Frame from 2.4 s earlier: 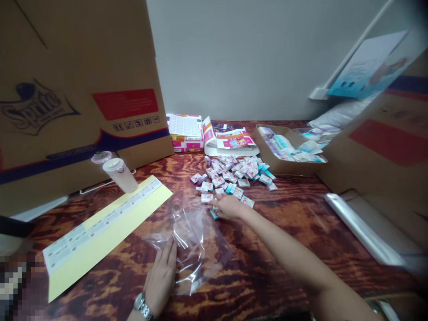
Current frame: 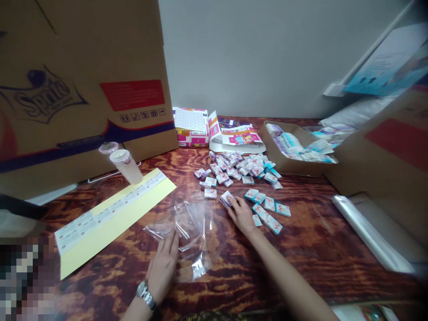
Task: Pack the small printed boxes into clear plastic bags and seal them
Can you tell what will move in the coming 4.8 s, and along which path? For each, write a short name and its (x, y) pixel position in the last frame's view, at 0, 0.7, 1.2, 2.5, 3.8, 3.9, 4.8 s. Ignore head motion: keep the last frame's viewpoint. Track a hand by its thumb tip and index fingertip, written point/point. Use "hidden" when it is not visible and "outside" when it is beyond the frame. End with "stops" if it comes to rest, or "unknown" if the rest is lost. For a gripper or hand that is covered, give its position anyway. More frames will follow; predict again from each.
clear plastic bag: (185, 238) (177, 237) (179, 237) (199, 235) (196, 234) stops
stack of small purple boxes: (227, 200) (196, 250) (201, 219) (204, 209) stops
stack of small blue boxes: (272, 224) (272, 224) (272, 224) (273, 223) (260, 217) stops
left hand: (165, 255)/(179, 230) (168, 253)/(179, 227) (177, 263)/(192, 240) (183, 251)/(204, 234) (182, 252)/(202, 233) (181, 252)/(202, 233) (182, 253)/(199, 232)
right hand: (230, 206)/(228, 197) (208, 260)/(195, 246) (205, 229)/(199, 216) (274, 228)/(273, 213) (260, 224)/(260, 207) (263, 224)/(260, 210) (260, 230)/(261, 214)

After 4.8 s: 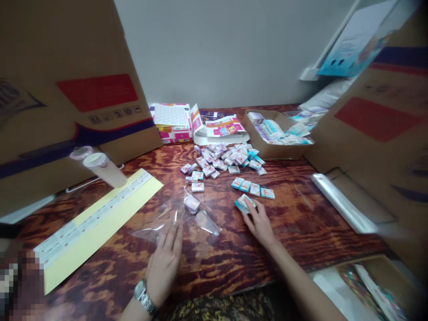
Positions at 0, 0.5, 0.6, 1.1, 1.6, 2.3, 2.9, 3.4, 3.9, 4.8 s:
clear plastic bag: (181, 226) (175, 226) (174, 226) (174, 227) (170, 237) (171, 232) (172, 229) (173, 228) (173, 227) (172, 223)
stack of small blue boxes: (244, 204) (190, 221) (186, 219) (190, 219) (183, 220) (181, 214) (182, 210) stops
left hand: (168, 249)/(183, 225) (175, 249)/(186, 227) (176, 250)/(187, 229) (170, 250)/(182, 224) (167, 260)/(178, 245) (173, 261)/(185, 244) (176, 259)/(187, 244) (176, 258)/(187, 242) (173, 258)/(185, 242) (177, 253)/(179, 238)
right hand: (245, 215)/(244, 200) (193, 234)/(186, 218) (190, 230)/(184, 215) (197, 230)/(184, 218) (193, 229)/(180, 217) (190, 228)/(178, 218) (185, 220)/(181, 210) (187, 234)/(184, 231) (189, 235)/(185, 230) (193, 178)/(189, 170)

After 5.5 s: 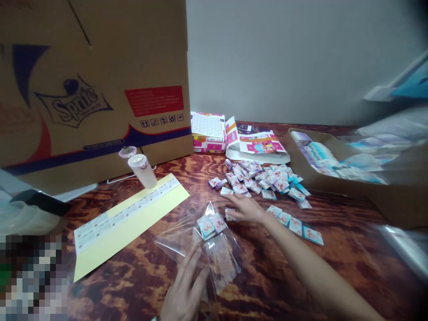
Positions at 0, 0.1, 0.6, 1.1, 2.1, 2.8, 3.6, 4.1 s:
clear plastic bag: (202, 245) (203, 245) (203, 250) (203, 252) (203, 255) (202, 257) (197, 253) (197, 256)
stack of small purple boxes: (231, 214) (233, 214) (235, 211) (233, 214) (232, 212) (214, 262) (200, 245) (194, 238)
left hand: (199, 284)/(208, 268) (198, 284)/(209, 268) (204, 290)/(212, 269) (197, 285)/(213, 268) (194, 287)/(209, 274) (196, 292)/(211, 268) (187, 307)/(205, 277) (188, 314)/(207, 283)
right hand: (229, 209)/(223, 194) (227, 192)/(221, 183) (236, 205)/(229, 201) (239, 222)/(228, 207) (238, 222)/(232, 210) (220, 283)/(211, 262) (203, 262)/(198, 244) (201, 254)/(192, 237)

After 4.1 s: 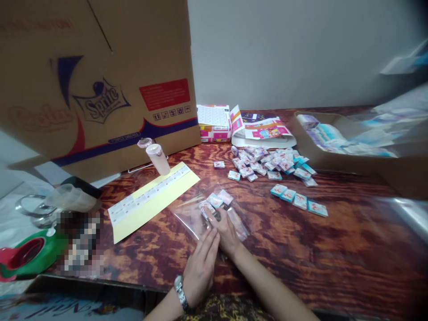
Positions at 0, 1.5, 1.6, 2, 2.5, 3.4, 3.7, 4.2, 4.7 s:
stack of small blue boxes: (309, 205) (292, 203) (284, 211) (277, 215) (278, 215) (283, 214) stops
right hand: (213, 222)/(205, 208) (299, 213)/(293, 198) (296, 218)/(288, 204) (279, 222)/(274, 206) (285, 206)/(282, 200) (290, 223)/(285, 208) (279, 225)/(280, 209) (286, 220)/(288, 206) (285, 224)/(285, 210)

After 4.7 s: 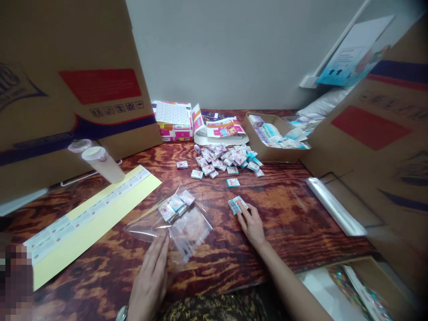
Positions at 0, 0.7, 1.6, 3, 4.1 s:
clear plastic bag: (174, 227) (174, 228) (166, 224) (170, 225) (166, 233)
stack of small blue boxes: (237, 205) (227, 209) (169, 229) (161, 227) (154, 227)
left hand: (163, 265)/(170, 240) (164, 265)/(166, 240) (157, 265)/(162, 240) (164, 269)/(160, 247) (159, 275)/(155, 254)
right hand: (240, 214)/(239, 201) (226, 223)/(226, 207) (174, 243)/(164, 230) (163, 239)/(157, 225) (166, 231)/(151, 227)

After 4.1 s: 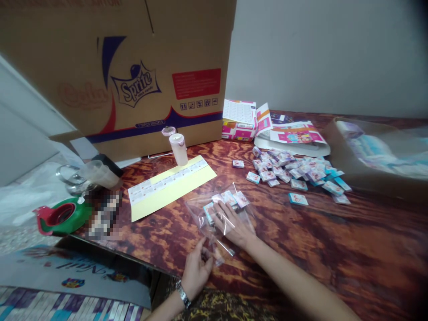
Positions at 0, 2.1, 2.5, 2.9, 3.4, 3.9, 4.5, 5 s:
clear plastic bag: (219, 223) hidden hidden (222, 225) (222, 225) (223, 226) (229, 222) (224, 220)
stack of small purple boxes: hidden (237, 160) (269, 199) (281, 222) (280, 223) (283, 226) (285, 225) (228, 248)
right hand: (222, 221)/(209, 212) (239, 165)/(232, 155) (267, 203)/(260, 185) (281, 232)/(278, 208) (285, 233)/(279, 219) (290, 239)/(284, 225) (290, 242)/(291, 225) (241, 256)/(225, 247)

